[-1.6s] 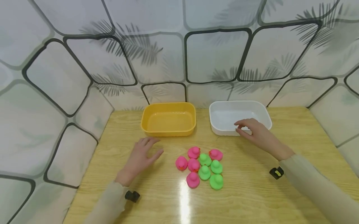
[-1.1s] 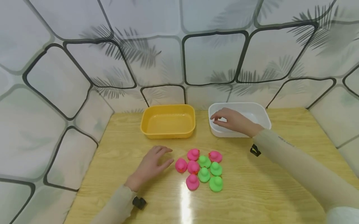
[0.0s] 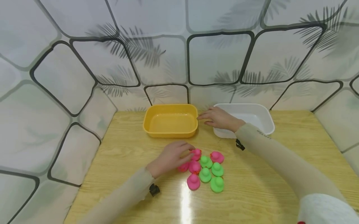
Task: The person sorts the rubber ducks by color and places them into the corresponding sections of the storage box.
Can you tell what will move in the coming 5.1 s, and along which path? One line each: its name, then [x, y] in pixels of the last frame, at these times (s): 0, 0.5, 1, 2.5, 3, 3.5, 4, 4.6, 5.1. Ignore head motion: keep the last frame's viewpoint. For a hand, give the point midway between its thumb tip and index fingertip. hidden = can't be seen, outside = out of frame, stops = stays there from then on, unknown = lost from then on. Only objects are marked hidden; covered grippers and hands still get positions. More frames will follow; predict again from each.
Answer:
pink rubber duck: [217, 157] [217, 157] [218, 158] [196, 139] [181, 127] [175, 122] [171, 119] [168, 119] [171, 119]
left hand: [194, 153] [211, 153] [218, 155] [193, 137] [178, 127] [173, 121] [170, 117] [167, 117] [167, 120]

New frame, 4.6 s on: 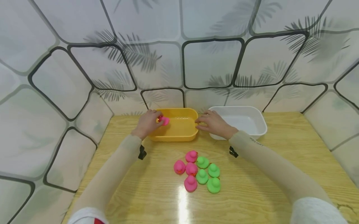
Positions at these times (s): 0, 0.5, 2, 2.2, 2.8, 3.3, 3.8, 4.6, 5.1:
pink rubber duck: [179, 167] [179, 167] [179, 167] [179, 167] [180, 167] [180, 167] [179, 167] [174, 155] [173, 149]
left hand: [163, 120] [163, 123] [178, 155] [180, 161] [181, 168] [181, 168] [180, 168] [175, 156] [173, 150]

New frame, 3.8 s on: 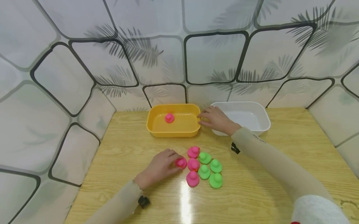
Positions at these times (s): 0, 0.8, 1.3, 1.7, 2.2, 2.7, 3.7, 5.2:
pink rubber duck: [181, 163] [176, 151] [175, 145] [174, 142] [174, 135] [175, 126] [175, 114] [180, 122]
left hand: [183, 164] [177, 153] [176, 147] [175, 143] [175, 136] [176, 126] [177, 114] [180, 114]

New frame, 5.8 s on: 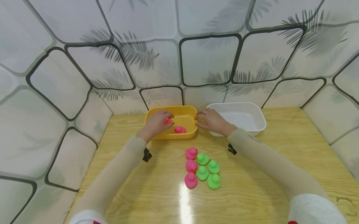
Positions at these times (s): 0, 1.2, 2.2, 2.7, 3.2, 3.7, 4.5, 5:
pink rubber duck: [191, 180] [191, 180] [191, 180] [192, 181] [191, 182] [189, 183] [184, 174] [181, 162]
left hand: [174, 121] [186, 149] [193, 172] [192, 179] [192, 180] [190, 180] [184, 170] [182, 160]

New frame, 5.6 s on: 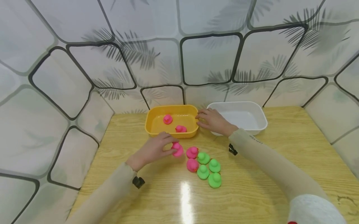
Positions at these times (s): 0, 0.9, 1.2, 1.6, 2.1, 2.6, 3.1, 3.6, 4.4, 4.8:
pink rubber duck: [177, 150] [170, 134] [167, 129] [163, 125] [159, 122] [157, 123] stops
left hand: [178, 147] [169, 133] [167, 128] [162, 123] [159, 121] [158, 121] [158, 123] [160, 129] [172, 143] [180, 152]

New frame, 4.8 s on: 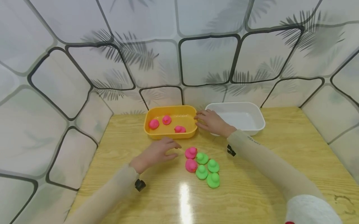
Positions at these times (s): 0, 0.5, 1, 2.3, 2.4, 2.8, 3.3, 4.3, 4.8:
pink rubber duck: [191, 166] [191, 166] [191, 166] [188, 168] [187, 168] [182, 165] [175, 151] [165, 128] [162, 122]
left hand: [179, 152] [186, 161] [191, 165] [191, 169] [190, 169] [184, 165] [177, 152] [166, 128] [164, 122]

